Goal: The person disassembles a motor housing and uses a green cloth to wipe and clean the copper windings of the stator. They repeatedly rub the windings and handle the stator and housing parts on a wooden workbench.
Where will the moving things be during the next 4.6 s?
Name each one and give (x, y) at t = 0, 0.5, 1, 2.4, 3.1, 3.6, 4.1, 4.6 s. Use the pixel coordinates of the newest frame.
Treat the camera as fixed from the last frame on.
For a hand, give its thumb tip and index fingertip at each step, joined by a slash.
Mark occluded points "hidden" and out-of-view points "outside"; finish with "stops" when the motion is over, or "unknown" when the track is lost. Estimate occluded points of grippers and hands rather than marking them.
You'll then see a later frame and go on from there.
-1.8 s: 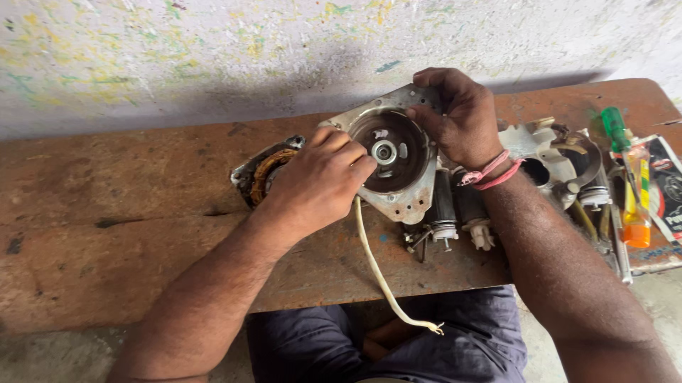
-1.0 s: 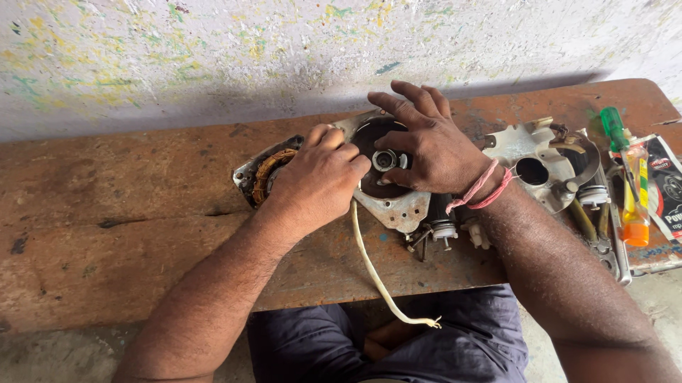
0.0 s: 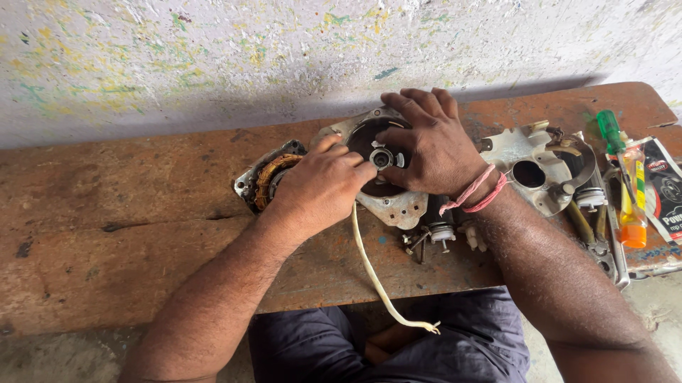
triangular metal motor housing: (382, 161) (382, 163) (382, 163) (375, 124) (370, 113) (357, 112) (368, 121) (377, 124)
stator with copper windings and white cable: (270, 177) (296, 203) (294, 192) (267, 176) stops
finned metal rotor with shaft: hidden (301, 202) (294, 193) hidden hidden hidden (283, 178) (283, 178)
round silver slotted motor cover: hidden hidden hidden (382, 184) (388, 163) (386, 139) (438, 94) (582, 90)
left hand: (357, 179)/(364, 175) (342, 148)/(343, 120) (327, 156)/(313, 138) (363, 191)/(364, 141) (372, 158)/(363, 142) (368, 149)/(353, 143) (375, 158)/(354, 150) (383, 164)/(364, 154)
right hand: (386, 173)/(382, 143) (401, 138)/(420, 103) (398, 128)/(430, 85) (383, 170)/(392, 135) (380, 189)/(394, 123) (372, 177)/(383, 109) (437, 116)/(456, 65) (571, 81)/(592, 83)

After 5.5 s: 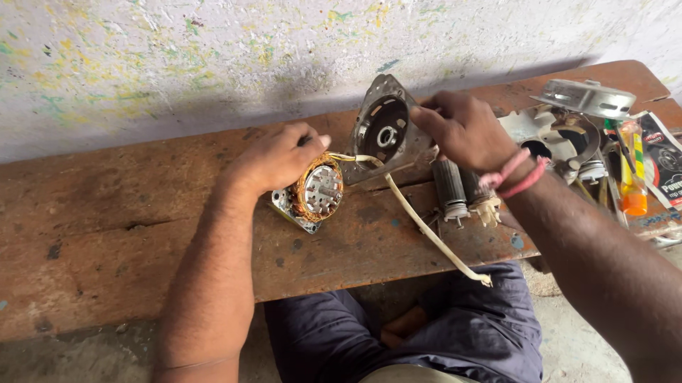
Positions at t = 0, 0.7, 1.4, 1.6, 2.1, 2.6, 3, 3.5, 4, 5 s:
triangular metal motor housing: (388, 131) (424, 109) (435, 121) stops
stator with copper windings and white cable: (311, 189) (344, 172) (346, 171) (348, 162) (344, 171) (343, 171) (351, 164) stops
finned metal rotor with shaft: (323, 188) (365, 174) (369, 173) (372, 169) (369, 177) (366, 177) (374, 169) (376, 173) (373, 168) (370, 174)
left hand: (327, 141)/(317, 147) (358, 129)/(349, 129) (359, 152)/(335, 124) (359, 200)/(338, 126) (346, 212)/(330, 118) (342, 208)/(336, 124) (351, 215)/(340, 122) (347, 221)/(342, 117) (347, 217)/(355, 112) (345, 215)/(346, 121)
right hand: (419, 114)/(424, 115) (459, 103)/(466, 69) (379, 189)/(364, 122) (375, 191)/(359, 115) (382, 189)/(339, 117) (383, 187)/(339, 120) (368, 190)/(385, 146) (340, 198)/(376, 180) (344, 188)/(368, 171) (368, 178)/(376, 177)

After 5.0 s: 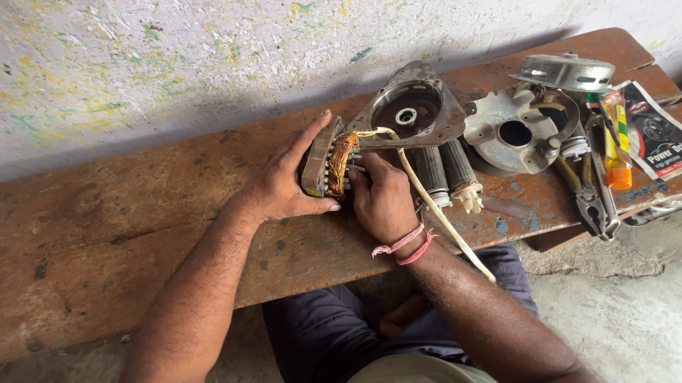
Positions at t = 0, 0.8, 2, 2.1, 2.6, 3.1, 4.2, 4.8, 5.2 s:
left hand: (333, 210)/(325, 115) (329, 211)/(321, 116) (293, 171)/(306, 147) (291, 158)/(303, 150) (305, 157)/(318, 141) (299, 149)/(309, 144) (308, 155)/(317, 147) (318, 167)/(325, 159) (322, 166)/(335, 156)
right hand: (353, 171)/(362, 170) (341, 168)/(340, 159) (325, 197)/(348, 142) (315, 213)/(339, 140) (320, 207)/(339, 138) (320, 207)/(338, 138) (323, 208)/(340, 139) (323, 212)/(340, 138) (353, 205)/(357, 132)

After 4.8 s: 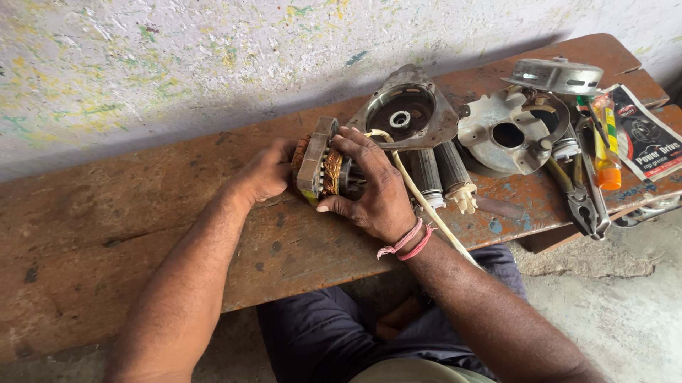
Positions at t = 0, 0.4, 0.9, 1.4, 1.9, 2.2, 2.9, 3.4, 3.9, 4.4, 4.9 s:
stator with copper windings and white cable: (319, 162) (319, 165) (320, 167) (319, 169) (315, 174) (314, 174) (317, 175) (319, 172) (327, 184) stops
finned metal rotor with shaft: (354, 179) (357, 170) (361, 171) (383, 184) (534, 174) (543, 164) (514, 118) (521, 124) stops
green cloth: hidden hidden hidden (203, 196) (203, 196) (203, 196) (203, 196) (203, 196) (173, 192) (202, 196) (118, 191)
left hand: (314, 170)/(320, 162) (318, 168)/(331, 159) (319, 170)/(328, 154) (320, 176)/(327, 162) (318, 164)/(327, 158) (313, 161)/(322, 149) (314, 148)/(322, 141) (301, 140)/(314, 137) (271, 118)/(273, 116) (101, 152)/(171, 106) (85, 184)/(110, 115)
right hand: (319, 214)/(336, 140) (349, 207)/(353, 134) (349, 202)/(357, 132) (379, 210)/(382, 154) (512, 201)/(552, 149) (519, 176)/(570, 144) (486, 144)/(534, 110) (342, 263)/(346, 211) (198, 230)/(186, 211) (293, 158)/(298, 152) (326, 253)/(323, 208)

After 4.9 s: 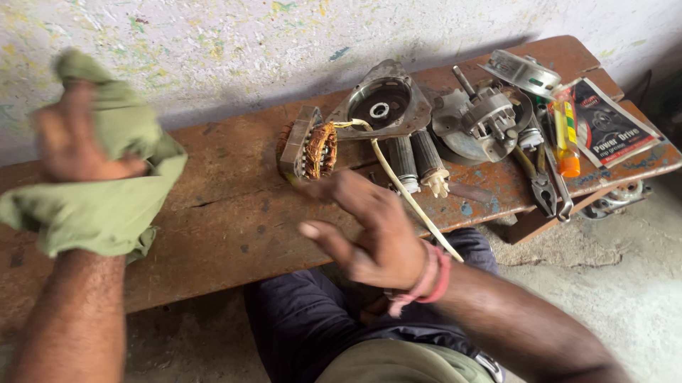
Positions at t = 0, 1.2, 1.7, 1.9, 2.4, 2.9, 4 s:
green cloth: (107, 176) (158, 178) stops
left hand: (75, 166)/(99, 100) (329, 141)/(290, 112) (303, 130)/(310, 109) (299, 132)/(305, 109) (316, 142)/(318, 116) stops
right hand: (308, 233)/(305, 191) (401, 219)/(401, 215) (353, 184)/(334, 166) (341, 195)/(322, 168) (348, 200)/(322, 166) (346, 195)/(325, 171) (343, 188)/(328, 168)

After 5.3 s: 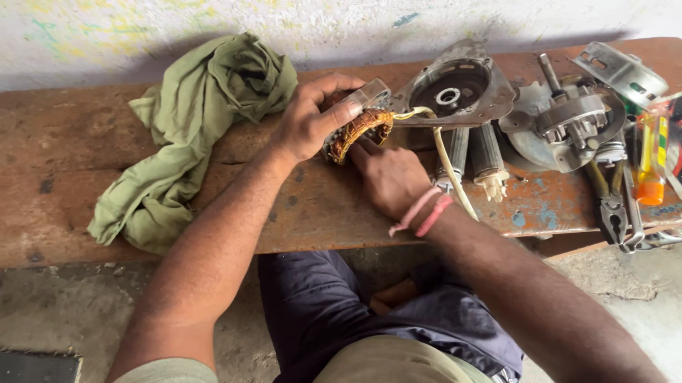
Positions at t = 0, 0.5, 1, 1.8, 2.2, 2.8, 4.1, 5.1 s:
right hand: (374, 175)/(358, 149) (373, 168)/(365, 148) (370, 174)/(354, 143) (368, 176)/(349, 141) (366, 172)/(355, 145) (361, 169)/(353, 149) (367, 172)/(357, 145) (364, 175)/(356, 147)

